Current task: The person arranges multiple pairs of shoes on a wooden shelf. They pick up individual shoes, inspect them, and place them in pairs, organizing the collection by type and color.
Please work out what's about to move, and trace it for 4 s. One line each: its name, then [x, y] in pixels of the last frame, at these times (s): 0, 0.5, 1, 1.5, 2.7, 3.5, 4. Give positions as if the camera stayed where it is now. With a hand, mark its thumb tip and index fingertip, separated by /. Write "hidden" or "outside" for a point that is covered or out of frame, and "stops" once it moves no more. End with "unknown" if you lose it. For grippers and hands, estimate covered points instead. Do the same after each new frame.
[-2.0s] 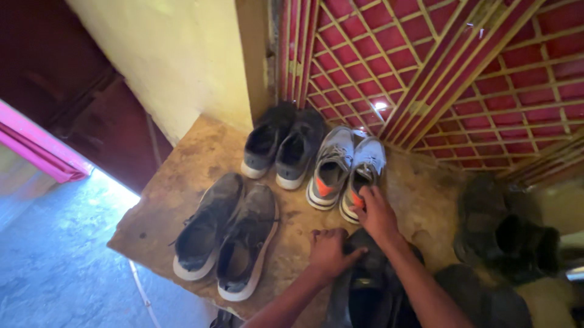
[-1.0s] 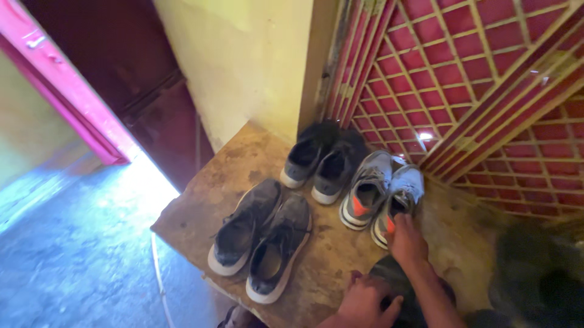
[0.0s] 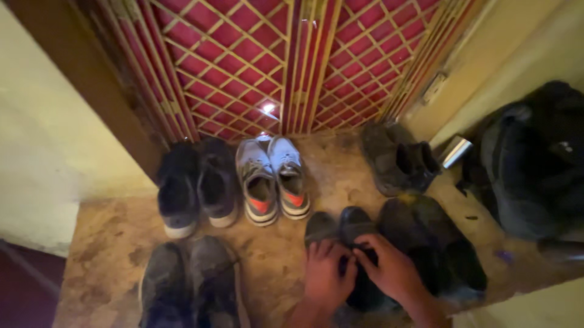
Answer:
black slip-on shoe: [385, 159] [385, 159] [413, 130] [398, 136] [344, 159] stops
black slip-on shoe: [414, 157] [414, 157] [441, 123] [432, 130] [438, 134] [434, 132] [417, 129]
left hand: [352, 262]/[348, 257] [414, 221]/[402, 207] [433, 160]/[422, 147] [421, 158]/[402, 148] [366, 183]/[351, 172] [358, 182]/[344, 177] [359, 183]/[345, 180]
right hand: [356, 252]/[360, 241] [435, 180]/[442, 152] [440, 164]/[448, 142] [433, 163]/[442, 145] [438, 167]/[448, 147] [440, 164]/[449, 147] [412, 154]/[425, 132]

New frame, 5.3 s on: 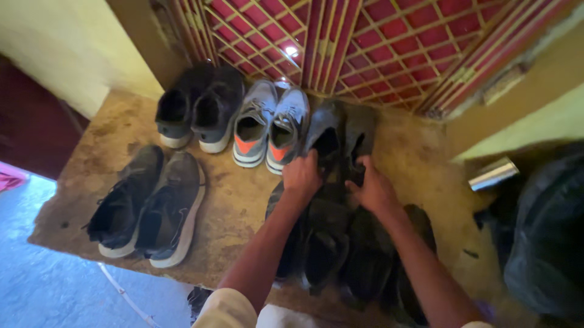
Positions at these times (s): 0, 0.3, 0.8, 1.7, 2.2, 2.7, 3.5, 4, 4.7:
black lace-up shoe: [285, 235] [285, 235] [285, 235] [278, 236] [274, 231] [279, 219] [392, 148] [387, 154] [382, 153]
black lace-up shoe: [324, 241] [324, 241] [324, 241] [318, 246] [313, 243] [323, 245] [341, 253] [340, 264] [317, 320]
left hand: [323, 169]/[312, 159] [324, 170]/[314, 159] [330, 180]/[322, 161] [264, 256]/[258, 228] [259, 241]/[263, 221] [263, 214]/[265, 189] [392, 143]/[387, 134] [394, 145]/[384, 135] [340, 162]/[341, 158]
right hand: [347, 183]/[362, 160] [378, 211]/[389, 194] [423, 253]/[429, 238] [309, 262]/[341, 245] [308, 255]/[329, 249] [308, 258]/[323, 245] [310, 243]/[327, 234] [305, 246]/[317, 239] [316, 240]/[332, 237]

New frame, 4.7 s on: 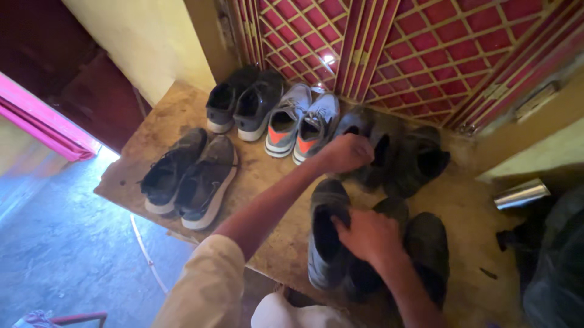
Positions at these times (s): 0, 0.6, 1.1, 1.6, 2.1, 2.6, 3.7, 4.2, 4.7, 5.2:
black lace-up shoe: [328, 233] [466, 160] [467, 169] [453, 164] [409, 177] stops
left hand: [367, 158]/[369, 156] [356, 150]/[357, 151] [351, 167]/[353, 167] [337, 173]/[340, 175] [284, 204]/[285, 212] [289, 222]/[289, 228] [291, 227]/[285, 226] [273, 217]/[270, 191] [269, 228]/[267, 200] [270, 214]/[275, 204]
right hand: [335, 221]/[351, 224] [492, 170]/[508, 172] [489, 164]/[506, 168] [471, 157]/[490, 161] [383, 187]/[397, 183] [310, 260]/[310, 218] [293, 233]/[297, 223] [286, 233]/[295, 221] [286, 232]/[292, 224] [283, 230]/[296, 220]

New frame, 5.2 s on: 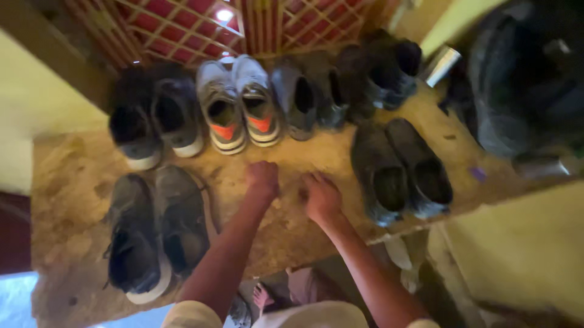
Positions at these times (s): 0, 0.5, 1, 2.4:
dark sneaker with white sole: [186, 219] [186, 219] [203, 222] [248, 208]
left hand: [274, 191]/[271, 179] [269, 186]/[259, 168] [188, 242]/[184, 219] [230, 212]/[225, 205]
right hand: [303, 192]/[308, 176] [310, 195]/[310, 174] [299, 187]/[307, 173] [257, 225]/[268, 206]

